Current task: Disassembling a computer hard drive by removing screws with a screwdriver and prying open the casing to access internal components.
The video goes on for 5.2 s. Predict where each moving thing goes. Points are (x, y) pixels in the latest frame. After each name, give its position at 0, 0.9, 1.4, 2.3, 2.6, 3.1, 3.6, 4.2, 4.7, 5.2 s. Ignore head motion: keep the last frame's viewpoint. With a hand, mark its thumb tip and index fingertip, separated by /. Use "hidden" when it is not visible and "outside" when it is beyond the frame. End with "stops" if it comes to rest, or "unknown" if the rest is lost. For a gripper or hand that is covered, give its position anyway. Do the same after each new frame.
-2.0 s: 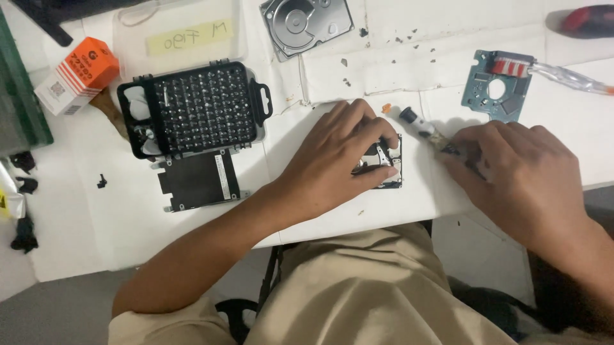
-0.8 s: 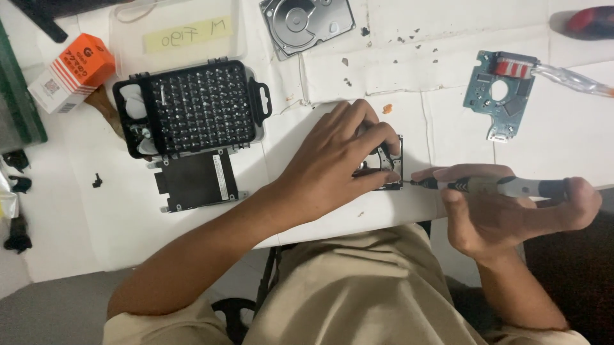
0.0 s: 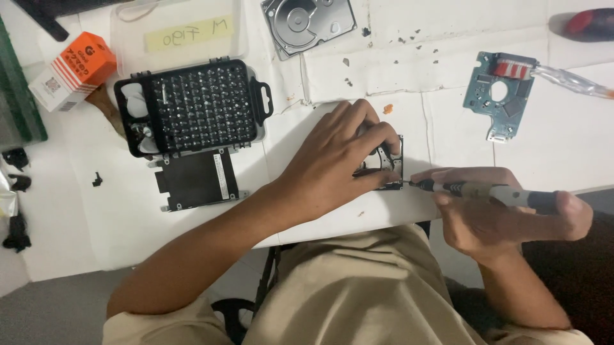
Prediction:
black and silver precision screwdriver: (482, 192) (483, 190) (482, 193) (477, 199) (470, 202) (452, 203) (442, 199) (437, 208) (443, 198) (529, 45)
left hand: (398, 179)/(391, 152) (397, 180)/(392, 154) (399, 181)/(392, 155) (398, 179)/(391, 158) (396, 179)/(391, 158) (401, 179)/(393, 158) (401, 177)/(392, 156) (403, 175)/(394, 158) (401, 179)/(393, 159) (387, 186)/(389, 163)
right hand: (451, 195)/(535, 194) (421, 174)/(437, 174) (433, 199)/(433, 181) (430, 195)/(430, 183) (497, 203)/(435, 183) (458, 211)/(432, 188) (415, 211)/(486, 199) (443, 209)/(469, 219) (441, 203)/(423, 195) (488, 92)/(457, 91)

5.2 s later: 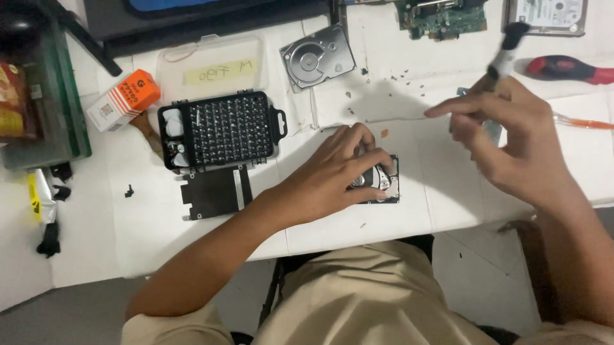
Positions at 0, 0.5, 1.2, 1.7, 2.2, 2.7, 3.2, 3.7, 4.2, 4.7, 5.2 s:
black and silver precision screwdriver: (489, 81) (380, 88) (375, 94) (387, 89) (419, 156) (412, 164) (410, 179) (432, 173) (429, 170) (424, 162) (414, 169)
left hand: (384, 197)/(385, 177) (376, 212)/(368, 190) (376, 211)/(367, 191) (374, 212)/(371, 187) (350, 235)/(377, 196) stops
right hand: (462, 117)/(438, 117) (367, 107)/(356, 102) (373, 109)/(366, 106) (374, 107)/(377, 103) (397, 187)/(389, 169) (427, 176)/(391, 170) (421, 180)/(385, 176) (421, 182)/(396, 176) (418, 187)/(395, 173) (409, 185)/(391, 169) (440, 163)/(387, 171)

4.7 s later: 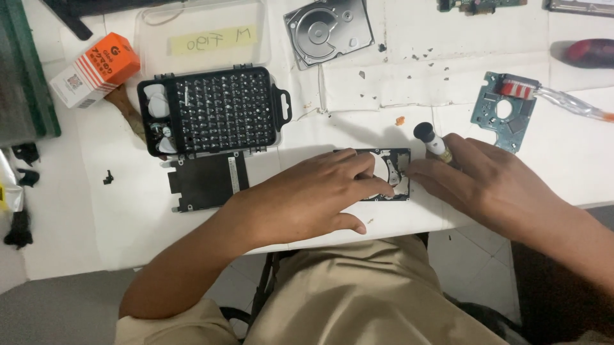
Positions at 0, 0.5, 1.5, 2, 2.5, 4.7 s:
black and silver precision screwdriver: (446, 156) (434, 164) (429, 194) (450, 193) (505, 175) (471, 186)
left hand: (362, 233)/(391, 191) (360, 233)/(391, 192) (362, 232)/(377, 191) (363, 233)/(393, 190) (388, 214)/(402, 171) (387, 213)/(403, 170)
right hand: (426, 181)/(409, 163) (462, 158)/(404, 165) (435, 192)/(443, 200) (444, 197)/(439, 196) (460, 174)/(481, 160) (515, 190)/(439, 179)

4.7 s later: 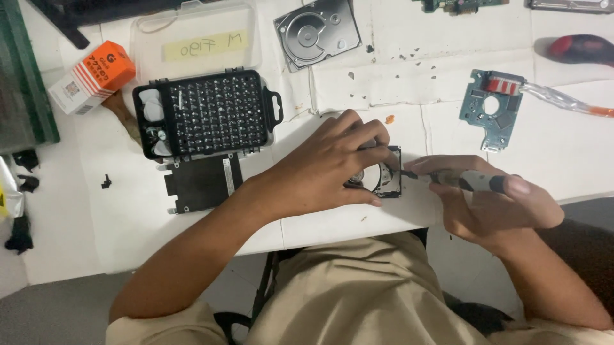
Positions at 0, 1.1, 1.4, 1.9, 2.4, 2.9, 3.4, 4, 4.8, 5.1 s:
black and silver precision screwdriver: (459, 179) (461, 180) (459, 180) (431, 186) (433, 178) (426, 178) (432, 172) (433, 174) (394, 79) (386, 86)
left hand: (379, 208)/(393, 166) (378, 209)/(392, 165) (377, 208)/(393, 166) (376, 211)/(388, 171) (377, 208)/(384, 168) (377, 208)/(383, 169) (379, 207)/(393, 168) (381, 210)/(389, 165) (360, 205)/(364, 145) (359, 205)/(360, 149)
right hand: (500, 181)/(428, 173) (514, 192)/(414, 178) (514, 189)/(419, 178) (406, 190)/(438, 170) (407, 186)/(477, 176) (398, 190)/(454, 178) (410, 187)/(461, 167) (433, 172)/(408, 169) (383, 89)/(370, 89) (392, 89)/(371, 90)

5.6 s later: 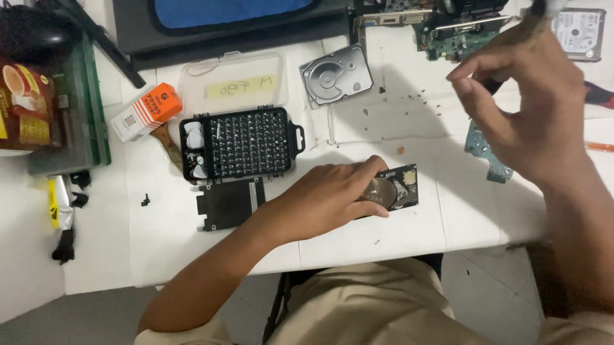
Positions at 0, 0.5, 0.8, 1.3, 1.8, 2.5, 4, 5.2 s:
black and silver precision screwdriver: (523, 36) (484, 109) (468, 126) (463, 123) (474, 124) (452, 75) (477, 125) (466, 141)
open hard drive with exposed platter: (387, 191) (368, 146) (367, 147) (369, 149) (368, 149) (373, 155) stops
left hand: (384, 215)/(375, 180) (384, 155)/(371, 122) (384, 158)/(370, 127) (387, 163)/(372, 130) (385, 168)/(369, 133) (388, 169)/(377, 135) (389, 163)/(376, 134) (386, 162)/(378, 127)
right hand: (458, 75)/(462, 79) (421, 127)/(422, 124) (408, 139)/(410, 130) (404, 135)/(406, 129) (416, 148)/(426, 127) (406, 148)/(421, 123) (443, 128)/(545, 83) (419, 153)/(431, 122)

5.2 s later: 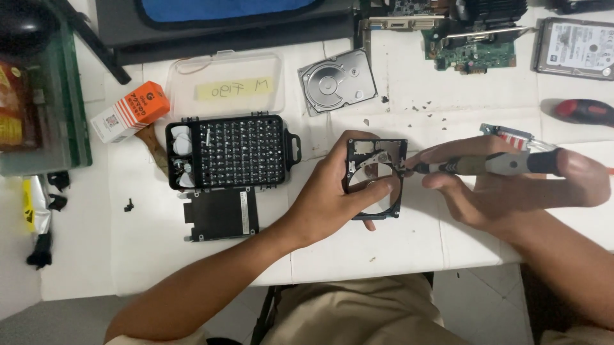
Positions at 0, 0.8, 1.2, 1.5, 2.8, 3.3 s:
black and silver precision screwdriver: (477, 165) (457, 173) (450, 175) (451, 178) (508, 94) (501, 101)
left hand: (391, 186)/(384, 145) (390, 186)/(379, 149) (388, 178)/(384, 156) (390, 178)/(382, 163) (382, 177)/(396, 157) (383, 171)/(412, 158)
right hand: (425, 175)/(440, 141) (506, 178)/(415, 169) (499, 181)/(401, 168) (506, 187)/(407, 173) (474, 105)/(560, 73) (470, 112)/(553, 83)

